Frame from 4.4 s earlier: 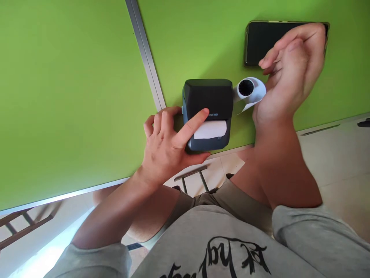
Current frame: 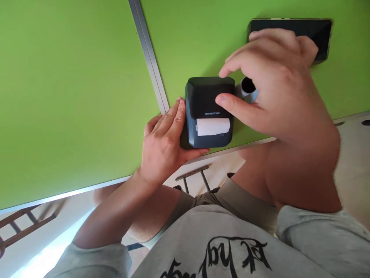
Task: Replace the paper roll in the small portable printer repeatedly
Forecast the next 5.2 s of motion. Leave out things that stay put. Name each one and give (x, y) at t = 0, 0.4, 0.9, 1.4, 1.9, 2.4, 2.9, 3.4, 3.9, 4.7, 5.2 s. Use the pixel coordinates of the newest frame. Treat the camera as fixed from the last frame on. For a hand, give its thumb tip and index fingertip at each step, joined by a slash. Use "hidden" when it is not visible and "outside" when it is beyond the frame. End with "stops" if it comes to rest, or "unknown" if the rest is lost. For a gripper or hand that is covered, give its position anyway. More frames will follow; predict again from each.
left hand: (211, 152)/(189, 98) (212, 150)/(191, 98) (211, 149)/(190, 98) (213, 150)/(190, 93) (216, 147)/(194, 94) (214, 148)/(192, 100) (217, 149)/(190, 95) (213, 149)/(192, 94) (215, 147)/(191, 97) (218, 150)/(185, 100) (219, 149)/(184, 101)
right hand: (214, 100)/(220, 84) (214, 105)/(220, 81) (230, 85)/(224, 68) (241, 79)/(232, 78) (224, 87)/(222, 79) (230, 82)/(227, 82) (230, 82)/(224, 84) (223, 81)/(222, 83) (229, 78)/(222, 83) (217, 98)/(216, 86) (268, 34)/(247, 52)

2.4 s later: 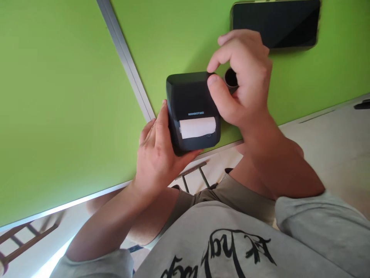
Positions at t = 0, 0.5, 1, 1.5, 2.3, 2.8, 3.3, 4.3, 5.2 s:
paper roll with wide black core: (231, 80) (231, 80) (231, 80) (231, 80) (231, 80) (231, 80) (231, 80) (231, 80) (234, 87)
paper roll with narrow core: hidden hidden hidden hidden hidden (196, 101) (196, 101) (318, 18) (268, 49)
right hand: (210, 79)/(209, 79) (210, 79)/(206, 82) (204, 79)/(205, 80) (208, 76)/(204, 81) (199, 98)/(196, 85) (240, 23)/(221, 45) (207, 76)/(196, 84) (306, 18)/(286, 30) (226, 94)/(226, 73)

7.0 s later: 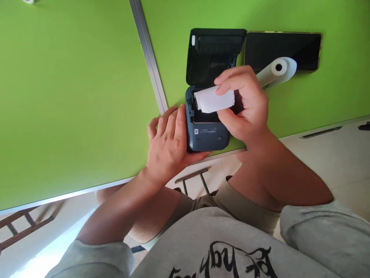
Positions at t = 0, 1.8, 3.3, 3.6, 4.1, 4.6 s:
left hand: (213, 150)/(185, 105) (205, 147)/(206, 131) (206, 146)/(202, 115) (215, 150)/(187, 99) (210, 156)/(190, 103) (206, 151)/(189, 103)
right hand: (218, 104)/(214, 97) (251, 89)/(235, 60) (209, 114)/(206, 88) (224, 86)/(218, 92) stops

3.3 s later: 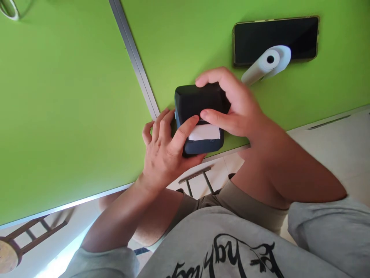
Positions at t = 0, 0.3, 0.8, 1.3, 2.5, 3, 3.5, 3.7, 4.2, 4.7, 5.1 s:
paper roll with wide black core: hidden hidden hidden hidden hidden (201, 116) (201, 116) (201, 116) (201, 114) (287, 87) (251, 107)
left hand: (202, 148)/(195, 117) (211, 152)/(177, 102) (205, 159)/(181, 106) (201, 153)/(179, 107) (190, 156)/(177, 117) (185, 151)/(158, 184) (159, 144)/(170, 152) (153, 139)/(171, 152) (160, 148)/(167, 158) (170, 145)/(176, 156) (175, 145)/(181, 156)
right hand: (199, 118)/(194, 90) (210, 87)/(207, 93) (209, 86)/(206, 93) (208, 87)/(206, 92) (204, 128)/(212, 90) (220, 82)/(230, 56) (216, 82)/(210, 87) (208, 96)/(202, 93) (211, 106)/(198, 102) (281, 95)/(266, 64) (229, 110)/(239, 111)

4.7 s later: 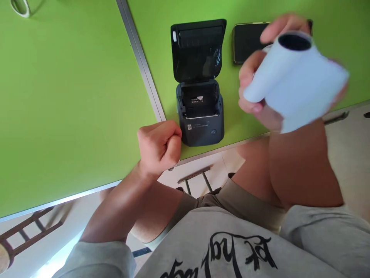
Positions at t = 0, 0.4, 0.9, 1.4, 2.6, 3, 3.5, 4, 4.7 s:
paper roll with wide black core: (283, 69) (250, 101) (238, 91) (236, 87) stops
paper roll with narrow core: (270, 56) (270, 56) (270, 56) (263, 62) (200, 100) (197, 111) (201, 111) hidden hidden
left hand: (171, 137)/(177, 147) (176, 137)/(182, 148) (176, 137)/(182, 148) (177, 138)/(182, 149) (177, 137)/(183, 148) (193, 124)/(177, 117) (201, 130)/(176, 114) (199, 131)/(190, 99) (207, 133)/(199, 100)
right hand: (278, 74)/(264, 54) (229, 103)/(238, 105) (242, 96)/(241, 80) (245, 80)/(264, 36) (205, 95)/(207, 102) (196, 129)/(219, 136) (238, 35)/(216, 12) outside (203, 99)/(199, 79)

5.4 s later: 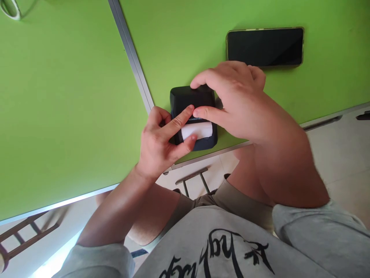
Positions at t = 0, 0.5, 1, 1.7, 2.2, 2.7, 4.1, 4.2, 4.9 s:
left hand: (197, 136)/(192, 109) (188, 131)/(173, 107) (184, 118)/(169, 123) (178, 80)/(183, 89) (174, 112)/(168, 97) (199, 156)/(167, 112) (203, 157)/(165, 116) (200, 156)/(167, 114) (200, 155)/(170, 110)
right hand: (199, 106)/(190, 94) (217, 105)/(205, 103) (216, 129)/(209, 137) (206, 136)/(218, 143) (204, 130)/(221, 143) (209, 124)/(217, 138) (205, 120)/(214, 133) (204, 119)/(214, 133) unknown

